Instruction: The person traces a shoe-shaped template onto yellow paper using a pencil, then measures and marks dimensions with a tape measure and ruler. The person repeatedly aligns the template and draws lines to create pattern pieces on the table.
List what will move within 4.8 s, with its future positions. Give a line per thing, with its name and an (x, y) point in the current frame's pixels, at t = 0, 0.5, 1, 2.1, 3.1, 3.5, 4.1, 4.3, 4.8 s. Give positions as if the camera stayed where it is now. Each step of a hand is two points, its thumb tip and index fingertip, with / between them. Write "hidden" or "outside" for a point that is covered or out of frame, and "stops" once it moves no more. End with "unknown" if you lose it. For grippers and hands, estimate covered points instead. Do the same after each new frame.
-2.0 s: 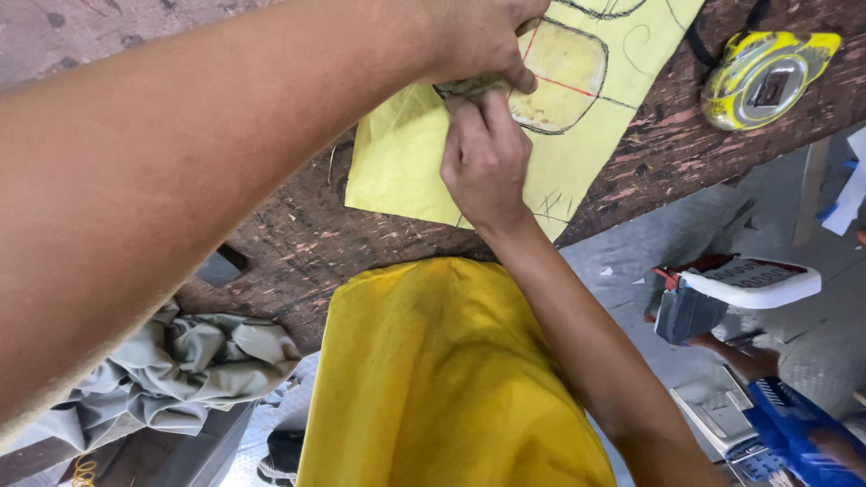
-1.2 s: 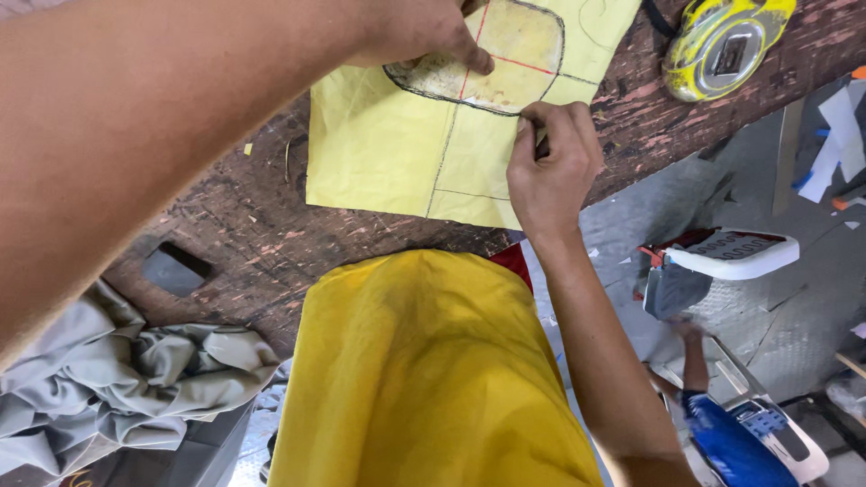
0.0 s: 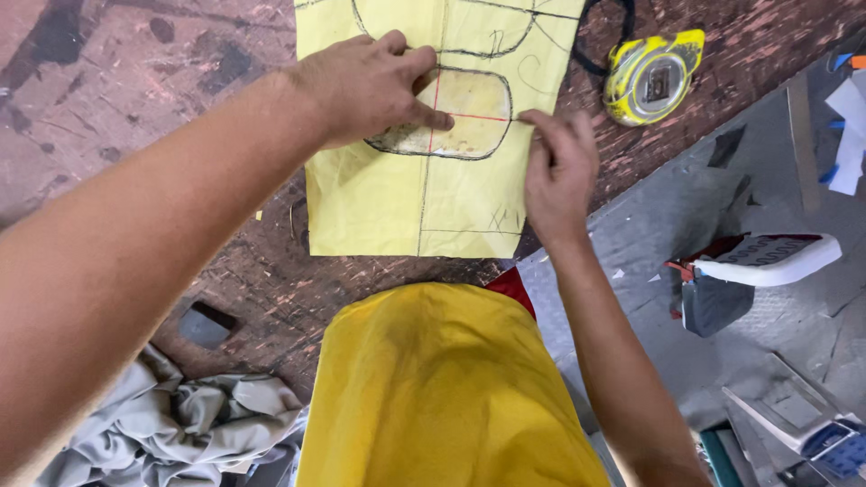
rounded template with red cross lines: (449, 112) (443, 107) (435, 108) (410, 159) (377, 231) stops
yellow paper with traced ovals: (440, 108) (440, 108) (440, 108) (486, 80) (463, 94) stops
yellow tape measure: (651, 80) (651, 80) (651, 80) (651, 80) (666, 172) (529, 217) (480, 210) stops
left hand: (390, 128)/(450, 130) (410, 145)/(450, 119) (418, 168)/(443, 121) (481, 181)/(463, 146) (773, 218)/(724, 112) (610, 262)/(540, 206) (538, 249)/(491, 201) (530, 235)/(480, 193) (519, 229)/(469, 187)
right hand: (534, 137)/(532, 117) (492, 139)/(508, 102) (500, 136)/(512, 102) (816, 68)/(801, 25) (711, 142)/(693, 129) (533, 189)/(533, 180) (510, 74)/(515, 64) (529, 48)/(525, 39) (523, 62)/(521, 50)

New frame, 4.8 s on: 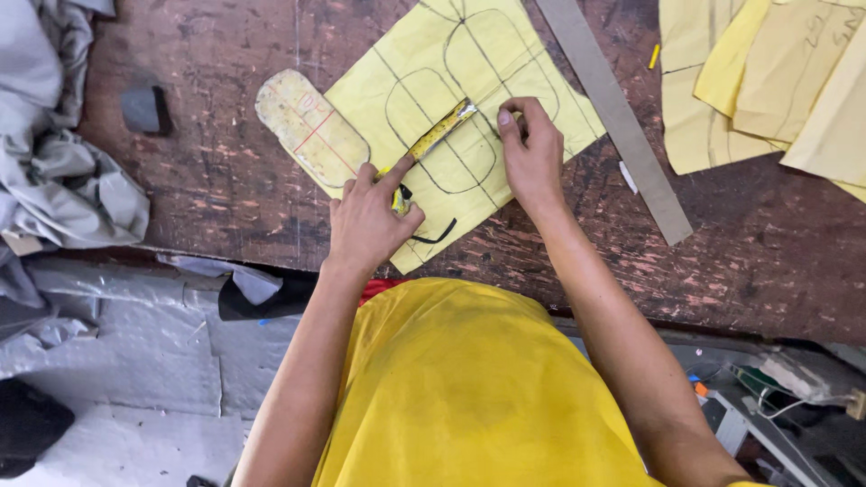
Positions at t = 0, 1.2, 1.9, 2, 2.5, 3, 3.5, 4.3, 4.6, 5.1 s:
yellow tape measure: (398, 196) (398, 192) (391, 201) (388, 200) (384, 201) (396, 196) (408, 187) stops
right hand: (500, 114)/(505, 111) (474, 110)/(486, 99) (505, 131)/(517, 95) (505, 130)/(516, 94) (503, 132)/(515, 95) (486, 118)/(492, 87) (481, 118)/(487, 92) (490, 109)/(497, 85) (475, 116)/(485, 86) (567, 143)/(555, 130)

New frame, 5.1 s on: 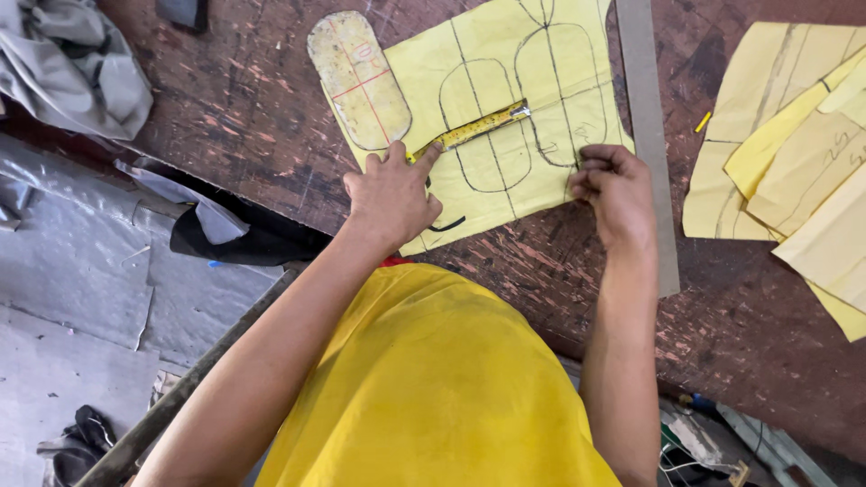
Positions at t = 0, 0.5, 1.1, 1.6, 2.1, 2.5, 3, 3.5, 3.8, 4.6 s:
yellow tape measure: (418, 165) (418, 167) (417, 167) (418, 165) (417, 164) (419, 164) (347, 189) stops
short black pencil stub: hidden (584, 174) (572, 163) (544, 154) (549, 151) hidden hidden hidden hidden hidden
left hand: (429, 201)/(432, 144) (431, 202)/(434, 143) (430, 201)/(433, 144) (427, 201)/(433, 142) (430, 199)/(432, 142) (431, 199)/(435, 142) (358, 220)/(373, 161) (357, 221)/(370, 167) stops
right hand: (590, 163)/(582, 148) (593, 172)/(587, 173) (572, 167)/(574, 156) (550, 163)/(550, 151) (554, 157)/(556, 151) (531, 159)/(533, 132) (523, 151)/(522, 122) (526, 146)/(524, 117) stops

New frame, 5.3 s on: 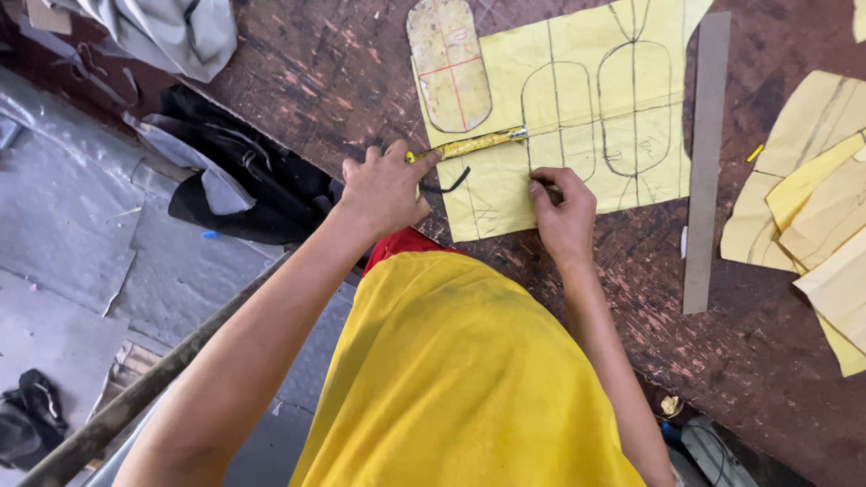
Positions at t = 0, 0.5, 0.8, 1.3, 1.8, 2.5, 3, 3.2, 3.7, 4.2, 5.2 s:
short black pencil stub: (532, 177) (534, 175) (534, 172) (534, 173) (514, 175) hidden hidden hidden (448, 164) hidden hidden
right hand: (536, 183)/(537, 173) (538, 180)/(539, 170) (537, 178)/(538, 169) (538, 178)/(539, 169) (516, 181)/(514, 170) (451, 173)/(445, 163) (454, 175)/(445, 165) (453, 173)/(447, 169) (454, 177)/(452, 174) (494, 173)/(493, 166) (537, 151)/(535, 137)

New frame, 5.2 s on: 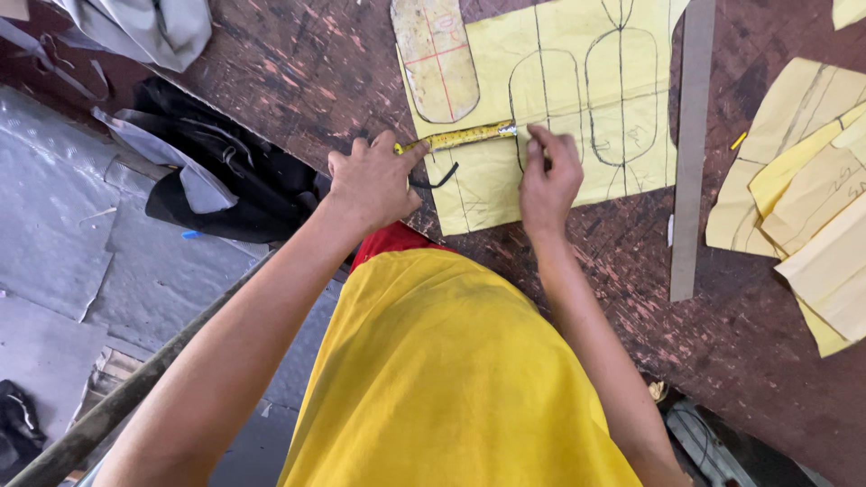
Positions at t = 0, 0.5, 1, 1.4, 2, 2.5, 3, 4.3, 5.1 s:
short black pencil stub: hidden (499, 153) (483, 145) (494, 151) (510, 158) (523, 164) (525, 166) (523, 144) hidden
right hand: (527, 142)/(525, 128) (503, 159)/(503, 150) (486, 152)/(486, 142) (481, 149)/(479, 139) (498, 169)/(496, 162) (527, 170)/(529, 166) (529, 171)/(530, 168) (530, 150)/(526, 137) (509, 124)/(518, 113)

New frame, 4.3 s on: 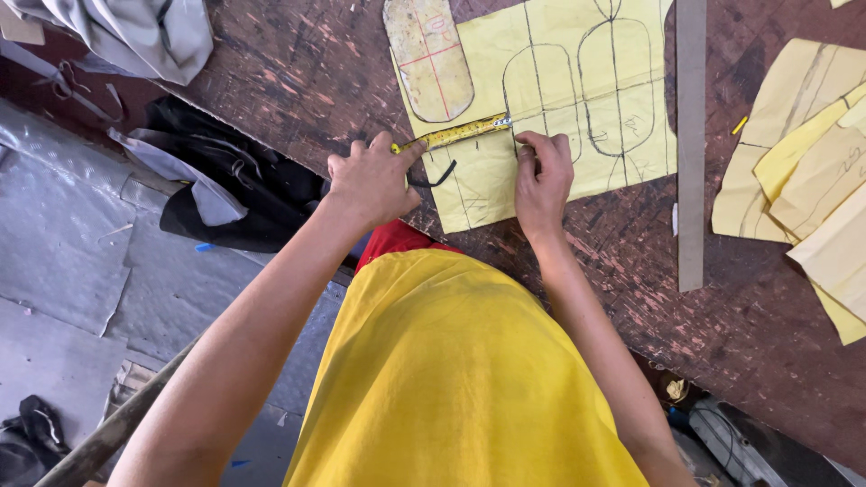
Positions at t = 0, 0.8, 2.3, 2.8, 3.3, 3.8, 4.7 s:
right hand: (525, 148)/(520, 136) (503, 125)/(511, 114) (499, 127)/(503, 117) (523, 131)/(523, 121) (532, 143)/(532, 133) stops

